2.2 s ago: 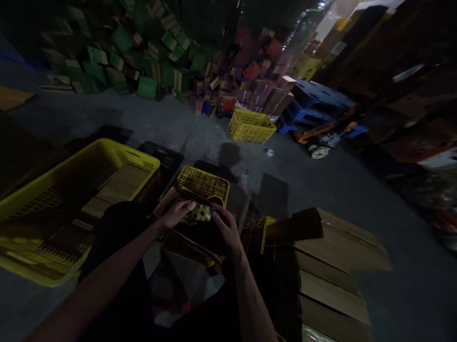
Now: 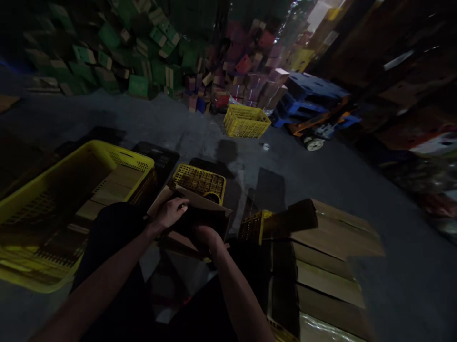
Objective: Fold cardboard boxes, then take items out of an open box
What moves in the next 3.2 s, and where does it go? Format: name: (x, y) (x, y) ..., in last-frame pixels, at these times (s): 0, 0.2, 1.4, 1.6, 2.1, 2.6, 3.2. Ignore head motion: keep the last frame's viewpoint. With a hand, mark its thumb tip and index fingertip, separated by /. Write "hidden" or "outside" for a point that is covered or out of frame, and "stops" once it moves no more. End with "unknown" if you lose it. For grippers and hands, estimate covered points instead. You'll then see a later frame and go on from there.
left hand: (185, 206)/(190, 202) (186, 208)/(191, 203) (195, 216)/(199, 204) (193, 210)/(195, 203) (191, 206)/(190, 203) (191, 204)/(190, 204) (194, 207)/(196, 199)

